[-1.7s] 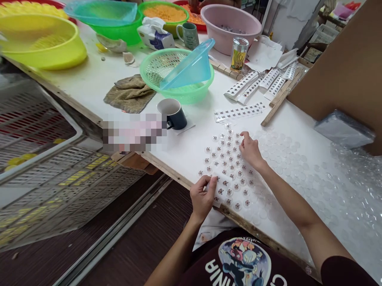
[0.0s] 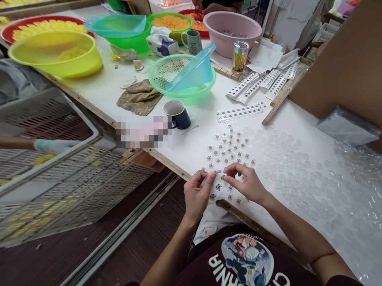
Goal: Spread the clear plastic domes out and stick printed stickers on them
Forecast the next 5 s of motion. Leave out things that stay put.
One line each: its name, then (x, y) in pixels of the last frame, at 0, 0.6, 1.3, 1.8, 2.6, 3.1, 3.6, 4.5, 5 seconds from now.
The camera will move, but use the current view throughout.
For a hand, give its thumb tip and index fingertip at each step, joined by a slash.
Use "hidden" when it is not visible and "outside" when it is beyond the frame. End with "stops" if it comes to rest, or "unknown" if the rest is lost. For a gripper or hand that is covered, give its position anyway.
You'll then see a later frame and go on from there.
short white sticker backing strip: (218, 186) (222, 187) (228, 186) (224, 186) (225, 181) (230, 182) (230, 181) (224, 192) (220, 189)
left hand: (215, 174)/(212, 183) (218, 175)/(215, 185) (225, 179)/(222, 186) (221, 178)/(219, 186) (222, 175)/(220, 182) (228, 178)/(223, 186) (228, 178)/(224, 185) (221, 177)/(215, 191) (216, 175)/(210, 190)
right hand: (224, 178)/(224, 175) (227, 178)/(228, 179) (248, 153)/(256, 145) (250, 149)/(250, 142) (230, 175)/(236, 160) (234, 176)/(238, 163) (239, 169)/(248, 153) (259, 134)/(272, 119) (253, 130)/(256, 114)

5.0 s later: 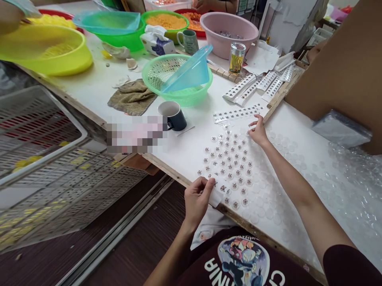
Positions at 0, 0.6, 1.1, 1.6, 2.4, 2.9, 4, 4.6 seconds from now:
short white sticker backing strip: (217, 193) (217, 194) (215, 194) (215, 194) (217, 193) (223, 176) (227, 194) (219, 194)
left hand: (214, 179)/(207, 194) (213, 180)/(207, 194) (211, 180)/(206, 194) (211, 180)/(206, 195) (213, 179)/(207, 193) (216, 176)/(214, 181) (224, 184)/(219, 194) (216, 183)/(212, 194)
right hand: (250, 132)/(254, 116) (251, 127)/(252, 113) (245, 129)/(244, 119) (245, 125)/(246, 119) (243, 135)/(243, 130) (219, 183)/(224, 183) (252, 163)/(258, 150) (253, 141)/(252, 132)

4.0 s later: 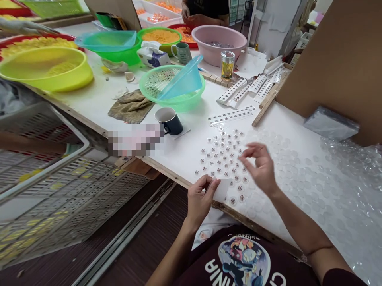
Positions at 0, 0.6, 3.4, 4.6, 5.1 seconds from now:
left hand: (217, 179)/(214, 190) (210, 180)/(208, 190) (293, 194)/(288, 187) unknown
right hand: (242, 158)/(247, 145) (246, 140)/(245, 132) outside (269, 86)/(270, 84) (275, 78)/(273, 79)

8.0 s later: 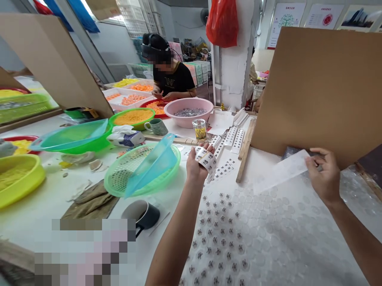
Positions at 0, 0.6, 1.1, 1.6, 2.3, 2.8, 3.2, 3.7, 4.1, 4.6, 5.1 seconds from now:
long printed sticker sheet: (205, 159) (228, 157) (237, 171) (249, 174) (265, 163) (294, 172) (277, 168) (178, 231) outside outside (148, 278)
pair of printed sticker sheets: (205, 159) (226, 155) (235, 169) (249, 172) (265, 162) (301, 172) (281, 166) (194, 179) (170, 188) (164, 240) (164, 241)
bunch of printed sticker strips: (205, 159) (222, 152) (229, 163) (238, 167) hidden hidden (242, 138) stops
left hand: (193, 147)/(202, 143) (224, 141)/(232, 139) (228, 144)/(235, 146) (221, 140)/(230, 142) unknown
right hand: (306, 159)/(304, 156) (235, 170)/(240, 173) (241, 171)/(249, 181) (257, 174)/(275, 183) (284, 174)/(279, 172) (301, 165)/(296, 169) (281, 159)/(280, 164) (188, 173)/(195, 175) (169, 191)/(170, 186) (152, 267)/(149, 275) (182, 275)/outside

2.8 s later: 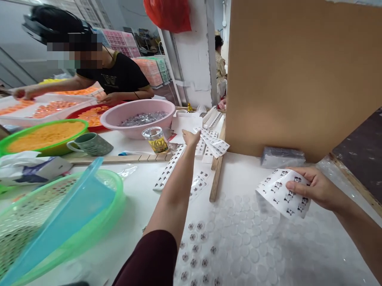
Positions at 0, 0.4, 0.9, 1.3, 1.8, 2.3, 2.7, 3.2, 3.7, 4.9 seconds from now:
long printed sticker sheet: (276, 195) (251, 207) outside hidden hidden outside outside hidden hidden outside
pair of printed sticker sheets: (285, 192) (258, 196) (83, 285) (78, 271) outside outside stops
right hand: (284, 185)/(278, 188) (254, 195)/(255, 196) unknown

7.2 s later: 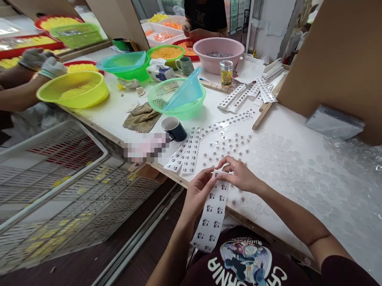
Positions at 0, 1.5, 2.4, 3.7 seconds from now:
long printed sticker sheet: (213, 213) (214, 206) (215, 201) (216, 192)
left hand: (215, 177)/(217, 171) (215, 177)/(213, 184) (215, 175)/(213, 183) (218, 173)/(218, 177)
right hand: (214, 177)/(219, 170) (264, 126)/(272, 121) (265, 125)/(265, 127) (223, 173)/(226, 173)

